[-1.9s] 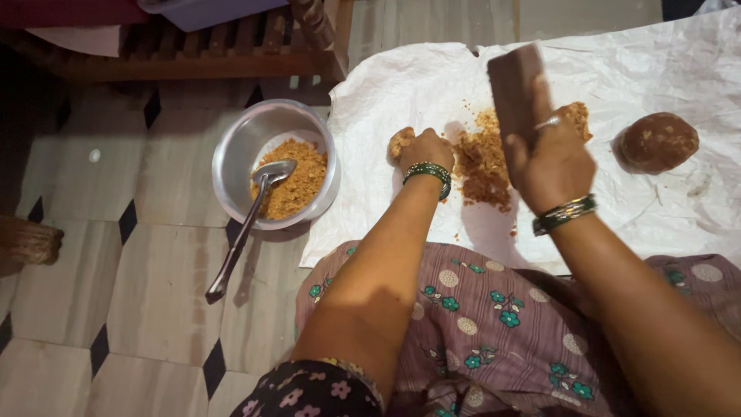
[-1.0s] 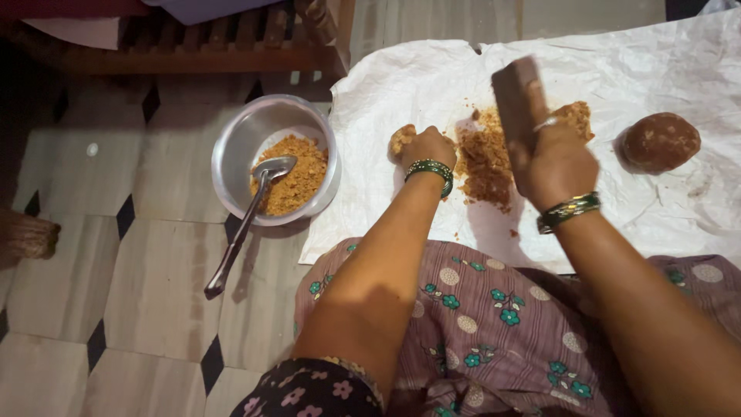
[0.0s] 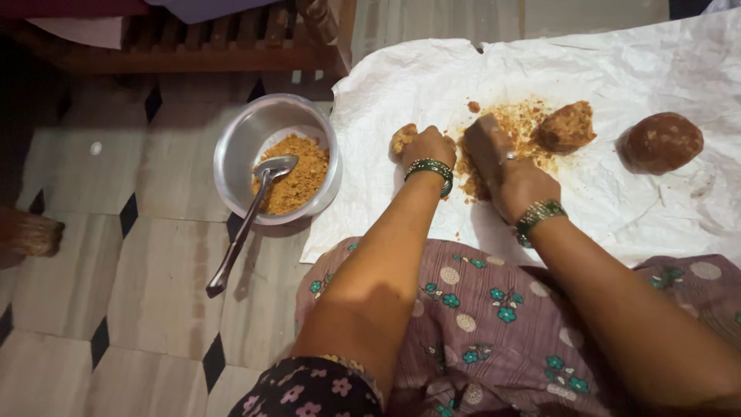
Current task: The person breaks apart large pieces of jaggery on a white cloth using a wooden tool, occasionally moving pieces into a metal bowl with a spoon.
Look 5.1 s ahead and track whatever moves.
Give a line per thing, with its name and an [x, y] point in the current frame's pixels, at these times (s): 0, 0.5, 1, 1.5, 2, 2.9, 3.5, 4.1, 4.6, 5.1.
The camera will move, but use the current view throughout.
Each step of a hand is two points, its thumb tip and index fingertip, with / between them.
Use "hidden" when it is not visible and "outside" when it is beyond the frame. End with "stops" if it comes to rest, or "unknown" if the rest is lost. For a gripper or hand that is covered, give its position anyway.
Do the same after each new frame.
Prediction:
dark wooden block: [491, 156] [494, 160] [511, 150] [563, 124] [508, 150] [511, 153] [517, 141] [496, 169] [500, 172] [520, 161]
pile of crushed jaggery: [475, 168] [475, 168] [475, 168] [524, 142] [485, 162] stops
left hand: [446, 141]/[436, 142] [448, 140]/[437, 141] [444, 140]/[435, 140] [503, 196]/[505, 187] [451, 146]/[446, 131] [451, 142]/[443, 124] [449, 144]/[447, 144] stops
right hand: [493, 175]/[497, 126] [498, 179]/[505, 131] [511, 162]/[536, 137] [559, 136]/[591, 71] [507, 174]/[518, 117] [517, 172]/[519, 120] [518, 173]/[532, 117] [506, 193]/[507, 137] [511, 189]/[506, 141] [523, 181]/[540, 168]

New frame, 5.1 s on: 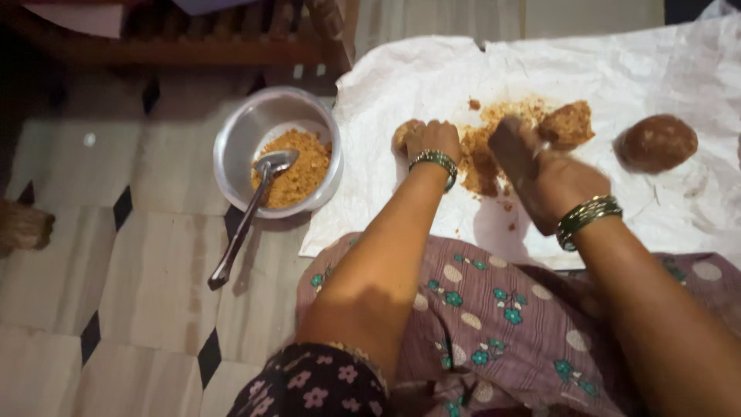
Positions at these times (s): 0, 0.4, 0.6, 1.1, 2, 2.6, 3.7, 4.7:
dark wooden block: [515, 160] [506, 167] [501, 145] [486, 165] [508, 182] [555, 142] [502, 149] [515, 139]
left hand: [447, 138]/[446, 142] [444, 137]/[443, 141] [444, 140]/[443, 145] [442, 139]/[443, 143] [447, 139]/[446, 145] [466, 111]/[471, 105] [431, 131]/[418, 122] [422, 134]/[420, 134]
right hand: [518, 179]/[535, 167] [510, 183]/[516, 162] [515, 165]/[519, 134] [506, 168]/[509, 164] [516, 181]/[516, 139] [555, 149]/[575, 88] [509, 170]/[507, 121] [516, 167]/[523, 119]

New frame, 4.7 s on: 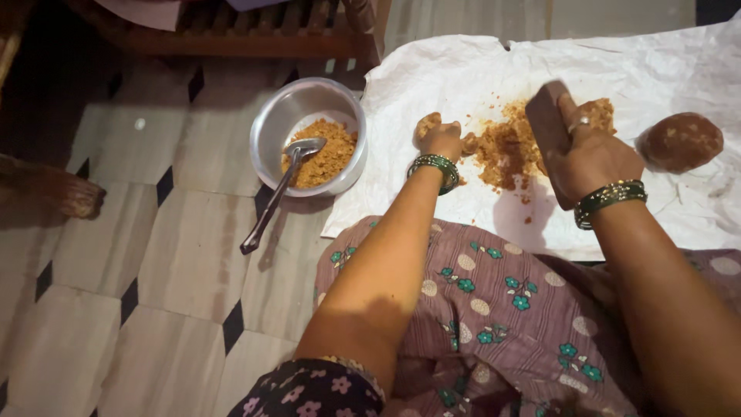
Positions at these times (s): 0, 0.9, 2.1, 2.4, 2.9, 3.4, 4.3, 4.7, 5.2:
dark wooden block: [552, 133] [552, 128] [516, 146] [518, 152] [542, 140] [546, 158] [554, 133] [563, 131] [565, 105]
small round jaggery piece: [470, 144] [470, 144] [470, 144] [470, 144] [470, 144] [470, 144] [488, 149] [502, 147] [501, 149]
left hand: [455, 128]/[452, 128] [464, 122]/[461, 136] [469, 121]/[465, 142] [469, 122]/[464, 142] [470, 118]/[468, 145] [475, 119]/[472, 149] [491, 121]/[490, 145] [493, 120]/[486, 149] [491, 117]/[494, 133]
right hand: [552, 162]/[562, 113] [551, 153]/[572, 94] [523, 175]/[532, 137] [528, 175]/[529, 134] [543, 158]/[561, 105] [548, 176]/[563, 122] [551, 154]/[579, 103] [556, 154]/[586, 93] [552, 142]/[592, 78]

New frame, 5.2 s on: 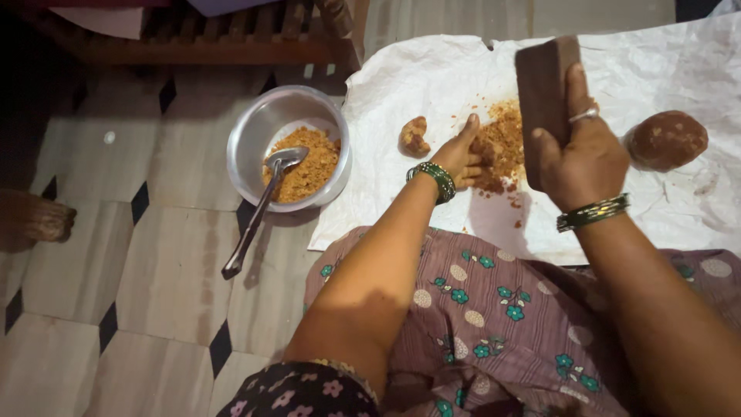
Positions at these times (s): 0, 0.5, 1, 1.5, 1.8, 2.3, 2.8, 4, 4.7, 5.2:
dark wooden block: [546, 107] [534, 112] [519, 124] [511, 132] [541, 120] [542, 120] [526, 129] [535, 129] [512, 149] [524, 138]
right hand: [535, 144]/[572, 79] [522, 144]/[544, 89] [515, 149]/[534, 136] [511, 162]/[527, 103] [533, 151]/[562, 92] [529, 150]/[565, 92] [521, 159]/[540, 103] [532, 153]/[558, 97] [513, 172]/[524, 123] [524, 158]/[545, 105]

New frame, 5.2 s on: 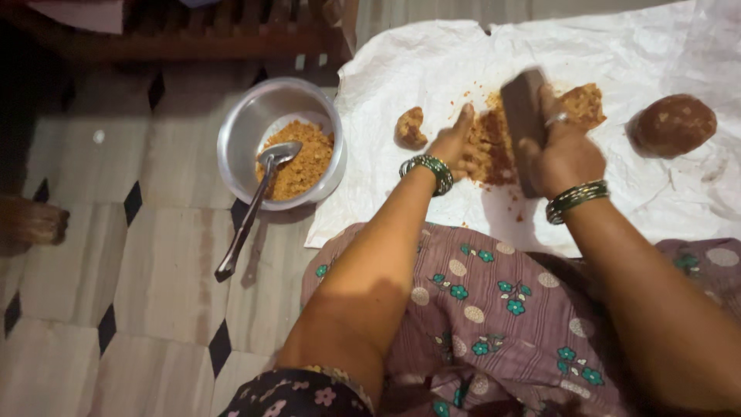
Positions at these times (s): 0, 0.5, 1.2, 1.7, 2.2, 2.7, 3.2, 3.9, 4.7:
dark wooden block: [524, 125] [534, 108] [500, 137] [515, 136] [521, 136] [531, 133] [522, 118] [505, 150] [492, 136]
left hand: [468, 104]/[471, 130] [456, 95]/[451, 133] [455, 93]/[445, 134] [460, 91]/[438, 125] [464, 95]/[444, 128] [462, 95]/[448, 129] [463, 95]/[449, 131] [461, 98]/[452, 137] [458, 92]/[447, 133]
right hand: [524, 146]/[546, 89] [534, 136]/[563, 74] [511, 157]/[502, 111] [539, 146]/[521, 103] [524, 161]/[524, 109] [530, 156]/[547, 96] [519, 156]/[533, 95] [511, 163]/[517, 120] [503, 157]/[500, 109]

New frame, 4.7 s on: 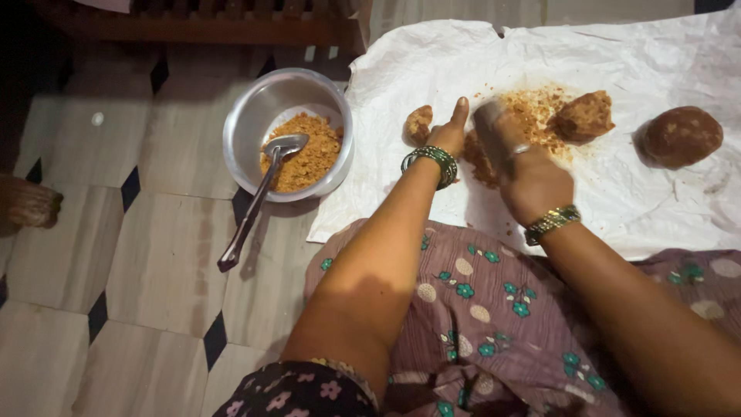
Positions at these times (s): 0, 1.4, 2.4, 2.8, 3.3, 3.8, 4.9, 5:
dark wooden block: [496, 141] [492, 158] [488, 151] [484, 160] [492, 141] [517, 127] [488, 140] [480, 157]
left hand: [463, 97]/[449, 137] [470, 107]/[461, 138] [448, 101]/[424, 116] [450, 100]/[427, 123] [453, 99]/[427, 119] [460, 95]/[440, 126] [450, 89]/[428, 110] [447, 91]/[428, 112]
right hand: [506, 162]/[505, 114] [493, 175]/[503, 118] [491, 179]/[497, 128] [486, 176]/[492, 125] [493, 171]/[505, 118] [515, 152]/[533, 97] [504, 171]/[507, 121] [499, 175]/[487, 132]

